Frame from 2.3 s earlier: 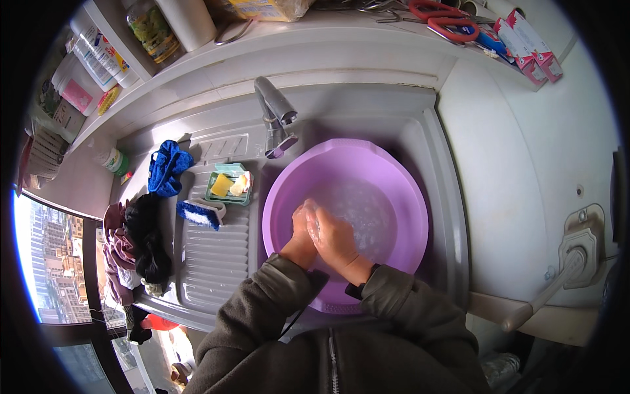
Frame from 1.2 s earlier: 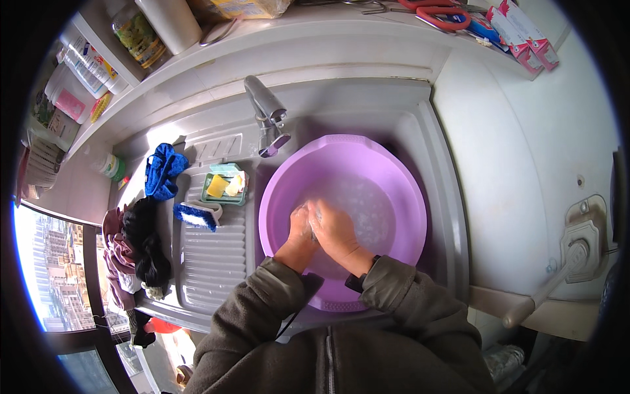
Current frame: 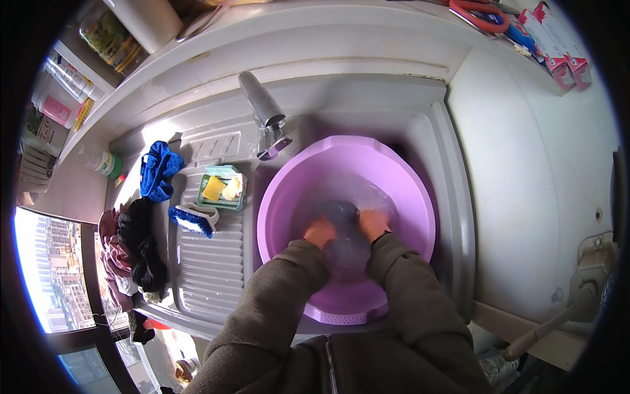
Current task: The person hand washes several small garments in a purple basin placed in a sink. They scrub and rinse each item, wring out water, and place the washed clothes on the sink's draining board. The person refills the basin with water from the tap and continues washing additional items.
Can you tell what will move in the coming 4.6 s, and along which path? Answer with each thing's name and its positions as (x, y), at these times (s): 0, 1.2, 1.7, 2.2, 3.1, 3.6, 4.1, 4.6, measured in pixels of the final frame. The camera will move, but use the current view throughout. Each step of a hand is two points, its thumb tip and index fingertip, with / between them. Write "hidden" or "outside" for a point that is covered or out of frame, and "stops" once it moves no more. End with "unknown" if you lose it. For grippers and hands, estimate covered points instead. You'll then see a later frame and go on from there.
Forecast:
dark teal garment: (342, 215) (319, 221) (343, 208) (342, 216) (345, 217) (340, 237) (335, 208) (340, 204)
left hand: (334, 231)/(327, 224) (324, 195)/(331, 199) (331, 215)/(324, 212) (333, 200)/(343, 208) (337, 190)/(341, 197) (330, 229)/(325, 213) (325, 202)/(334, 210) (325, 181)/(344, 187)
right hand: (362, 217)/(362, 214) (327, 237)/(318, 229) (361, 208)/(366, 197) (340, 208)/(340, 195) (344, 186)/(345, 191) (344, 226)/(345, 217) (338, 206)/(330, 198) (332, 201)/(347, 173)

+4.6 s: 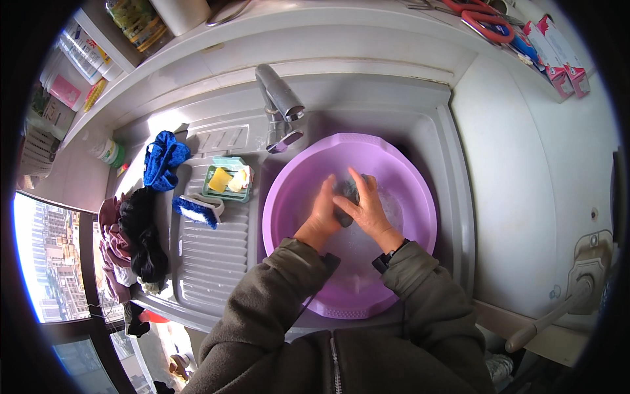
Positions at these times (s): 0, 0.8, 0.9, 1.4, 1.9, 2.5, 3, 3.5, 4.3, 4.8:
purple plastic basin: (349, 224) (349, 224) (349, 224) (349, 224) (349, 224) (349, 224) (349, 224) (353, 217) (383, 216) (369, 221)
dark teal garment: (345, 200) (344, 201) (349, 208) (335, 212) (365, 195) (357, 209) (364, 219) (199, 240) (171, 253) (171, 253)
left hand: (330, 177)/(349, 184) (332, 210)/(317, 202) (339, 219)/(330, 213) (336, 206)/(340, 213) (354, 185)/(364, 187) (366, 236)/(360, 223) (357, 245)/(357, 237) (187, 268)/(166, 244) (193, 301)/(178, 286) (193, 303)/(181, 290)
right hand: (338, 196)/(353, 170) (359, 207)/(362, 199) (345, 225)/(343, 217) (341, 222)/(337, 220) (375, 180)/(369, 180) (344, 210)/(334, 198) (345, 204)/(352, 216) (408, 238)/(422, 222) (458, 214)/(461, 208) (440, 189)/(442, 180)

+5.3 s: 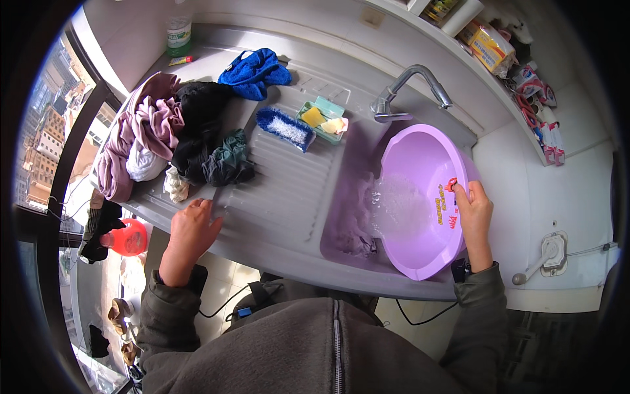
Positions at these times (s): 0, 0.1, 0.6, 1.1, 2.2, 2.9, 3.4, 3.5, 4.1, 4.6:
purple plastic basin: (427, 202) (429, 200) (462, 191) (415, 201) (427, 195) (427, 195) (427, 195) (427, 195) (428, 205) (446, 214)
left hand: (218, 220)/(208, 207) (219, 220)/(209, 207) (217, 218)/(209, 205) (328, 172)/(330, 146) (385, 134)/(393, 141) (400, 153)/(394, 149) (358, 158)/(357, 153) (355, 173)/(351, 163) (363, 192)/(354, 196) (418, 195)/(403, 198)
right hand: (460, 188)/(466, 197) (463, 189)/(469, 196) (497, 199)/(503, 207) (475, 224)/(470, 227) (400, 127)/(391, 132) (404, 165)/(406, 167) (386, 139)/(386, 141) (408, 163)/(412, 156) (450, 243)/(445, 240) (459, 235)/(454, 234)

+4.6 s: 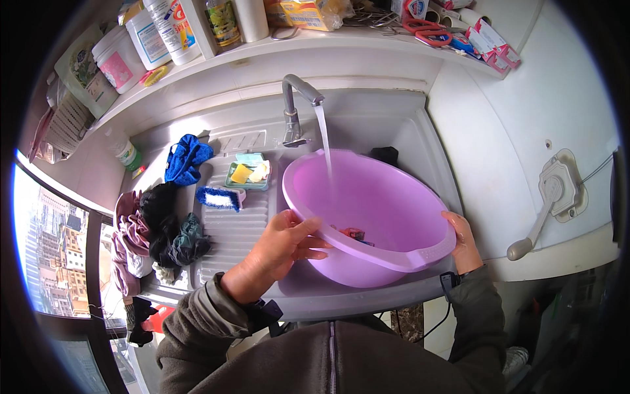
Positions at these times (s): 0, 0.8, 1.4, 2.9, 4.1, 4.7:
purple plastic basin: (369, 217) (399, 214) (396, 183) (397, 192) (389, 190) (345, 254)
left hand: (319, 215)/(318, 220) (330, 260)/(332, 255) (349, 234)/(350, 230) (328, 229)/(325, 223) (311, 158)/(316, 150) (282, 206)/(283, 182)
right hand: (444, 212)/(439, 213) (489, 231)/(491, 208) (449, 204)/(463, 173) (447, 204)/(459, 177) (498, 231)/(515, 201) (494, 238)/(503, 209)

